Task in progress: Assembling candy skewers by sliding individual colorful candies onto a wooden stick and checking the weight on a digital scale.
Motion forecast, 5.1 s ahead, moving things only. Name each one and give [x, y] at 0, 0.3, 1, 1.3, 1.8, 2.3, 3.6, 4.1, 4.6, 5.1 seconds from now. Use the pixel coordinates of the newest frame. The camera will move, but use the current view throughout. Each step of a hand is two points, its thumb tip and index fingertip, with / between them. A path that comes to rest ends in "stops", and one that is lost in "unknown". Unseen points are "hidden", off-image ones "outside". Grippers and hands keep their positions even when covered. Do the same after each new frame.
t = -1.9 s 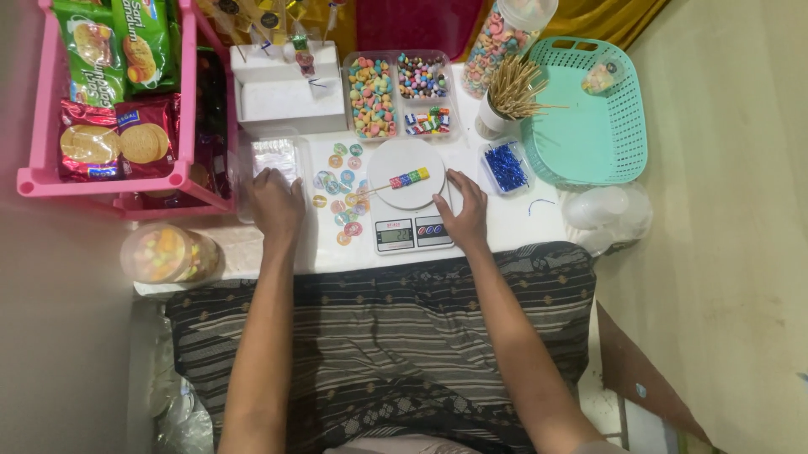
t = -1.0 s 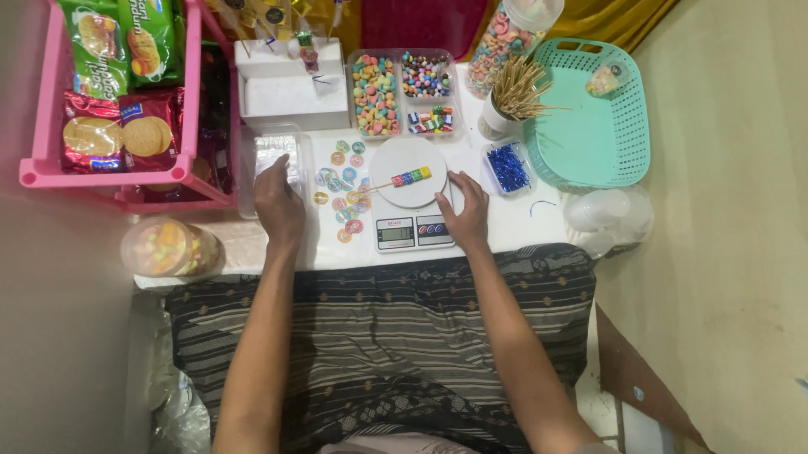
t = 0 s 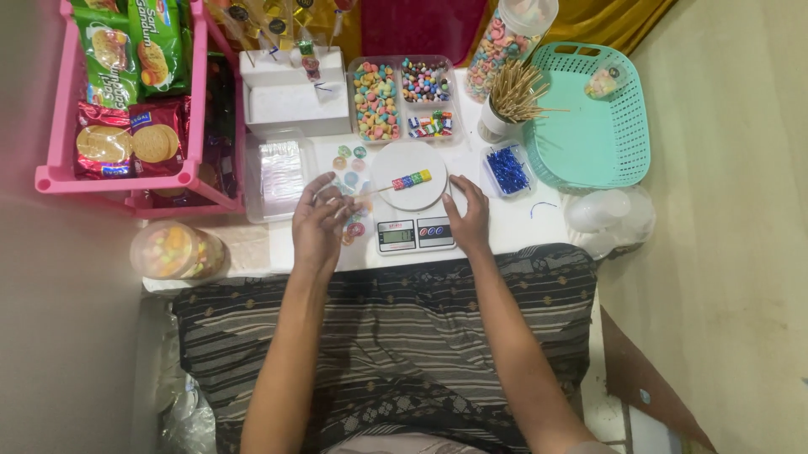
colorful candy skewer: [409, 180] [409, 180] [409, 180] [409, 180] [409, 180] [409, 180] [394, 186] [407, 213] [422, 238] [424, 236]
small clear plastic bag: [351, 193] [374, 208] [413, 226] [416, 225] [406, 230] [411, 226] [466, 202] [472, 204] stops
left hand: [336, 199]/[328, 174] [363, 205]/[363, 196] [404, 232]/[399, 228] [397, 227]/[397, 222] [395, 228]/[399, 218] [386, 215]/[388, 213] [365, 219]/[367, 220] [374, 252]/[379, 252] [382, 268]/[386, 266] [385, 267]/[389, 262]
right hand: [444, 195]/[450, 180] [450, 193]/[454, 179] [436, 218]/[430, 218] [447, 213]/[439, 213] [450, 229]/[417, 208] [433, 223]/[431, 216] [461, 209]/[460, 201] [465, 205]/[465, 209] stops

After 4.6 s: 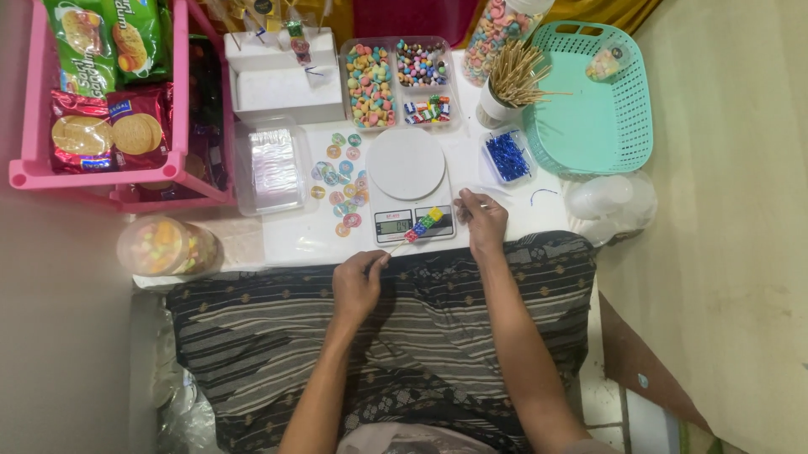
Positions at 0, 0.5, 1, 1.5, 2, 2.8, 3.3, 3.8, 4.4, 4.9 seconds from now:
colorful candy skewer: [422, 227] [424, 225] [428, 224] [428, 223] [429, 221] [432, 215] [430, 215] [424, 209] [425, 208] [432, 201]
small clear plastic bag: [475, 195] [474, 196] [471, 199] [455, 206] [446, 209] [439, 208] [435, 207] [427, 205] [427, 207] [432, 203]
left hand: [381, 258]/[385, 256] [384, 257]/[388, 253] [388, 256]/[391, 252] [389, 256]/[392, 251] [394, 257]/[397, 253] [398, 257]/[404, 254] [400, 258]/[406, 256] [398, 255]/[403, 252] [399, 253]/[393, 246] [403, 260]/[402, 256]
right hand: [463, 192]/[464, 197] [461, 192]/[462, 200] [459, 192]/[462, 200] [452, 195]/[453, 199] [442, 200]/[446, 196] [440, 207]/[446, 193] [429, 216]/[435, 199] [410, 230]/[417, 215] [402, 236]/[407, 225] [407, 230]/[409, 219]

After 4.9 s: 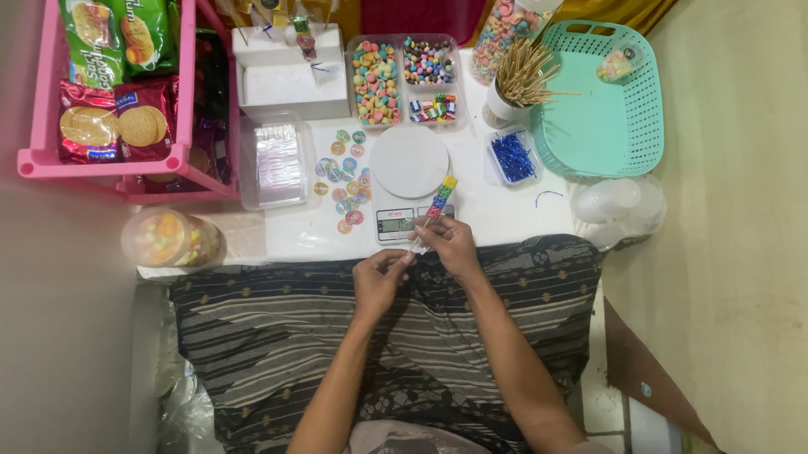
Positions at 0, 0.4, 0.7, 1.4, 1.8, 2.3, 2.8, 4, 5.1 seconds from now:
colorful candy skewer: [439, 202] [440, 203] [447, 205] [417, 219] [410, 212] [407, 210] [416, 209] [416, 201] [407, 192]
small clear plastic bag: [439, 203] [440, 203] [447, 205] [417, 219] [410, 212] [407, 210] [416, 209] [416, 199] [407, 190]
left hand: [409, 259]/[408, 255] [412, 262]/[410, 255] [411, 261]/[411, 254] [420, 243]/[415, 234] [414, 237]/[408, 228] [410, 233]/[409, 228] [407, 238]/[407, 231] [417, 235]/[411, 228] [422, 228]/[414, 223]
right hand: [414, 230]/[416, 219] [414, 232]/[417, 224] [414, 238]/[412, 235] [410, 263]/[407, 263] [412, 267]/[411, 262] [410, 264]/[410, 260] [413, 260]/[414, 256] [429, 233]/[431, 222] [420, 237]/[422, 228]

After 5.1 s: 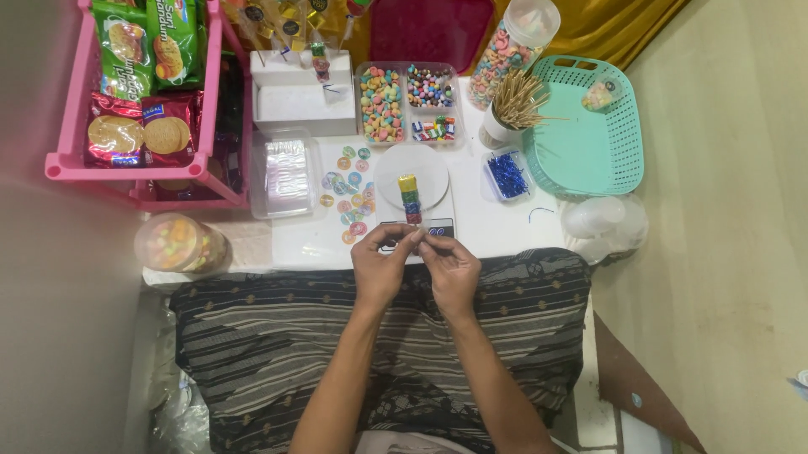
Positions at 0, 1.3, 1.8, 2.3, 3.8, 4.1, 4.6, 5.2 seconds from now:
colorful candy skewer: [410, 203] [429, 201] [419, 201] [427, 208] [416, 199] [418, 200] [417, 200] [455, 225]
small clear plastic bag: [410, 201] [429, 198] [419, 198] [427, 206] [416, 198] [418, 199] [417, 199] [457, 224]
left hand: [425, 236]/[417, 231] [434, 239]/[428, 230] [426, 238]/[424, 230] [428, 245]/[429, 236] [421, 240]/[423, 231] [423, 242]/[423, 233] [423, 243]/[424, 235] [439, 263]/[446, 258]
right hand: [422, 245]/[424, 237] [431, 244]/[436, 238] [426, 249]/[428, 242] [426, 254]/[435, 244] [416, 275]/[428, 250] [418, 275]/[430, 256] [422, 271]/[428, 259] [446, 271]/[434, 250]

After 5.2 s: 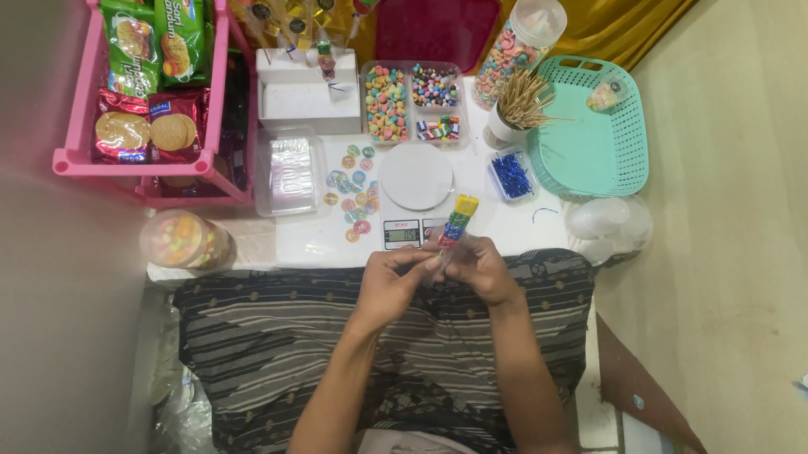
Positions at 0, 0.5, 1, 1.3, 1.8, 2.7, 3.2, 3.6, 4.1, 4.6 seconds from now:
colorful candy skewer: [456, 224] [468, 241] [467, 233] [460, 221] [457, 217] [460, 214] [465, 227] [462, 227] [397, 198] [403, 201]
small clear plastic bag: [457, 223] [470, 240] [468, 232] [461, 220] [458, 216] [461, 213] [468, 225] [466, 226] [400, 196] [406, 198]
left hand: [439, 262]/[446, 257] [449, 278]/[451, 276] [440, 261]/[444, 258] [435, 255]/[441, 250] [430, 251]/[435, 244] [443, 256]/[439, 242] [433, 247]/[439, 247] [432, 248]/[434, 247] [372, 226]/[373, 222] [379, 220]/[381, 221]
right hand: [446, 270]/[435, 250] [451, 281]/[441, 268] [442, 260]/[445, 254] [438, 252]/[441, 243] [434, 248]/[431, 240] [434, 244]/[435, 246] [433, 245]/[434, 242] [433, 244]/[435, 241] [468, 227]/[466, 218] [469, 236]/[466, 231]

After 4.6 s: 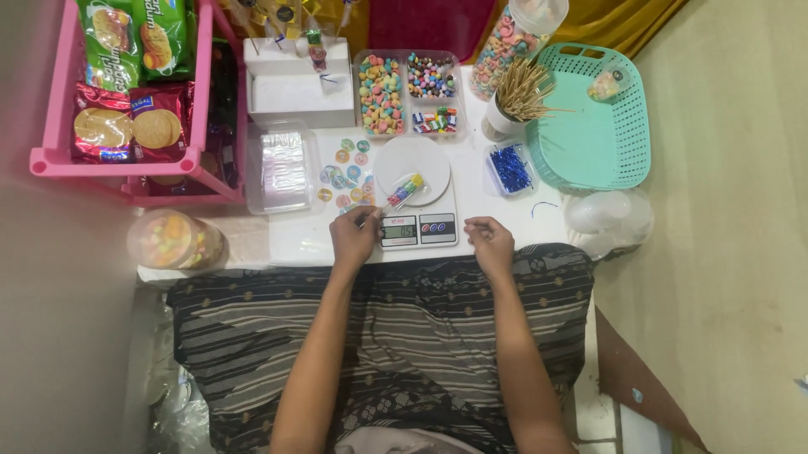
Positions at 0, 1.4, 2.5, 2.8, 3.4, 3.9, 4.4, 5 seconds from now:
colorful candy skewer: [403, 193] [410, 198] [405, 204] [405, 200] [441, 225] [444, 224] stops
small clear plastic bag: [405, 190] [413, 196] [408, 202] [408, 198] [443, 223] [447, 223] stops
blue twist tie: hidden hidden [552, 159] [513, 178] hidden hidden hidden hidden
left hand: [377, 213]/[380, 214] [384, 218]/[385, 215] [379, 223]/[381, 220] [378, 221]/[380, 218] [408, 240]/[413, 233] [412, 238]/[415, 231] [409, 237]/[409, 220] [411, 234]/[412, 224]
right hand: [471, 229]/[468, 223] [520, 158]/[519, 152] [544, 155]/[542, 147] [509, 176]/[510, 166] [412, 235]/[412, 232] [417, 234]/[430, 207] [416, 239]/[428, 209] [412, 238]/[432, 222]

